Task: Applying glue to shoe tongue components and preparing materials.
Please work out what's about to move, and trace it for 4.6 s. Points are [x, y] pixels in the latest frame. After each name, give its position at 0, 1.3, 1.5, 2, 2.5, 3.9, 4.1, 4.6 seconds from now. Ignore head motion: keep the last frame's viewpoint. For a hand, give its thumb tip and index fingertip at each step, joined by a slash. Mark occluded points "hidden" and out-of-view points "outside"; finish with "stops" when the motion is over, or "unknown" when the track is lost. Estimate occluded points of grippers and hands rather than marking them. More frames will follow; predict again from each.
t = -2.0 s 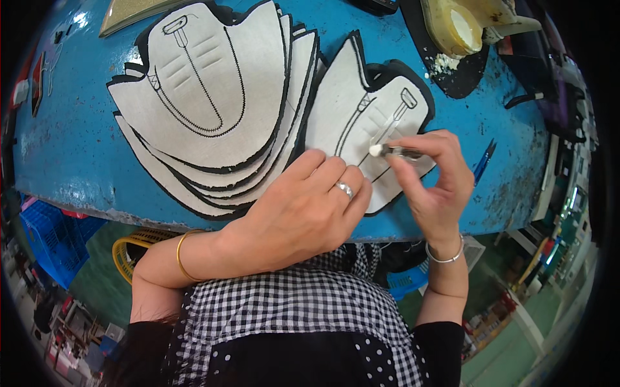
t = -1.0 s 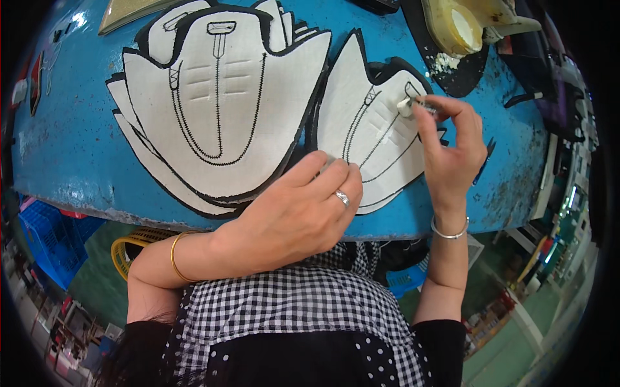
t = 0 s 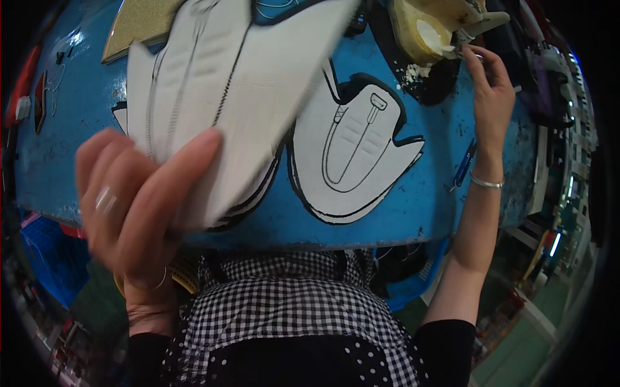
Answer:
metal clip glue applicator with white sponge tip: [461, 52] [412, 142] [381, 141] [364, 152] [445, 33] [431, 116] [453, 93] [466, 51]
white stitched shoe piece with black edge: [356, 145] [217, 117] [196, 118] [196, 118] [196, 118] hidden hidden hidden
white stitched shoe piece with black edge: hidden [347, 145] [347, 145] [347, 145] [344, 185] [194, 111] [194, 111] hidden
white stitched shoe piece with black edge: hidden [356, 213] [356, 213] [356, 213] hidden [347, 161] [334, 213] [205, 120]
left hand: [207, 187]/[200, 159] [222, 206]/[240, 175] [299, 223]/[319, 202] [311, 211]/[325, 193] [325, 278]/[373, 273] [328, 226]/[342, 208] [299, 293]/[341, 305] [218, 217]/[231, 186]
right hand: [469, 53]/[466, 49] [419, 138]/[423, 131] [380, 142]/[388, 133] [362, 154]/[371, 146] [447, 32]/[451, 30] [433, 126]/[437, 115] [469, 100]/[464, 89] [482, 53]/[469, 49]

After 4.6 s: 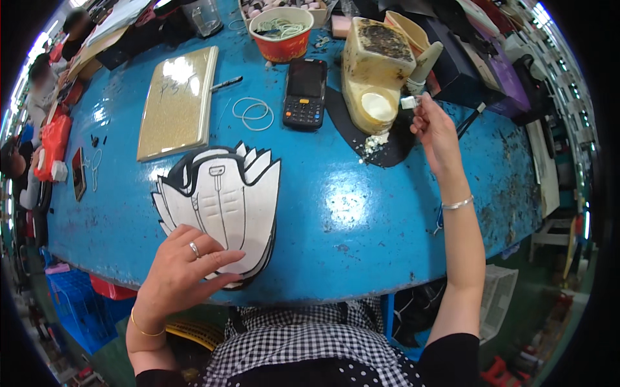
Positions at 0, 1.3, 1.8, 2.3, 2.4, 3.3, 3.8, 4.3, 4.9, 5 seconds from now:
white stitched shoe piece with black edge: [221, 213] [243, 198] stops
stringy yellowish clump of dried glue: hidden [378, 122] [374, 116] [384, 116] [385, 117] [384, 115] [406, 116] [415, 140] [392, 125] [389, 127]
left hand: [233, 277]/[239, 256] [400, 25]/[390, 27] unknown
right hand: [427, 97]/[416, 99] [380, 131]/[382, 114] [376, 120]/[379, 113] [380, 117]/[391, 114] [382, 116]/[392, 114] [397, 103]/[398, 109] [414, 97]/[419, 107] [436, 140]/[438, 145] [404, 128]/[399, 119] [405, 125]/[402, 117]

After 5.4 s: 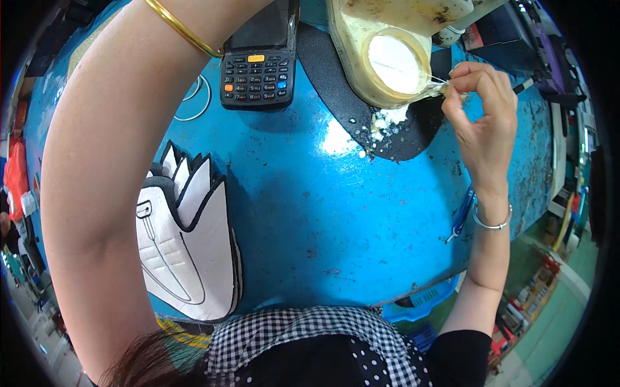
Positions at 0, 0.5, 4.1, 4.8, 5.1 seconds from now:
stringy yellowish clump of dried glue: [436, 90] [441, 93] [423, 104] [431, 120] [438, 118]
right hand: [452, 90]/[460, 92] [457, 86]/[462, 91] [456, 84]/[455, 89] [459, 90]/[456, 94] [442, 86]/[445, 95]

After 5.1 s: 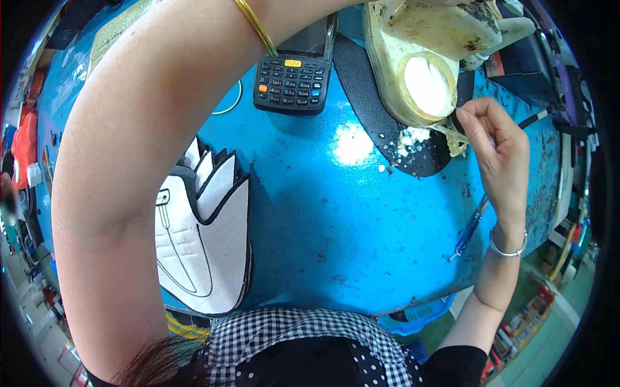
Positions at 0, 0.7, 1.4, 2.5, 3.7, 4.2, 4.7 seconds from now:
stringy yellowish clump of dried glue: [455, 141] [447, 143] [441, 131] [433, 130] [437, 150] [455, 149] [453, 132]
right hand: [462, 111]/[464, 119] [498, 224]/[497, 228] [507, 192]/[506, 199] [455, 118]/[458, 122] [447, 149]/[452, 144] [459, 118]/[468, 109] [522, 122]/[512, 121]

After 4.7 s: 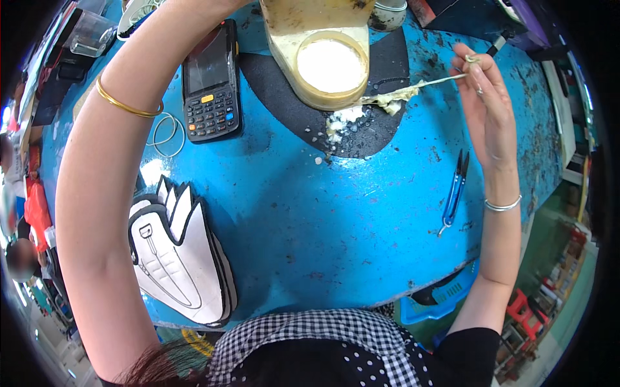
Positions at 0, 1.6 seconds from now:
stringy yellowish clump of dried glue: [395, 99] [408, 199]
right hand: [469, 58]/[458, 61] [407, 195]/[412, 192]

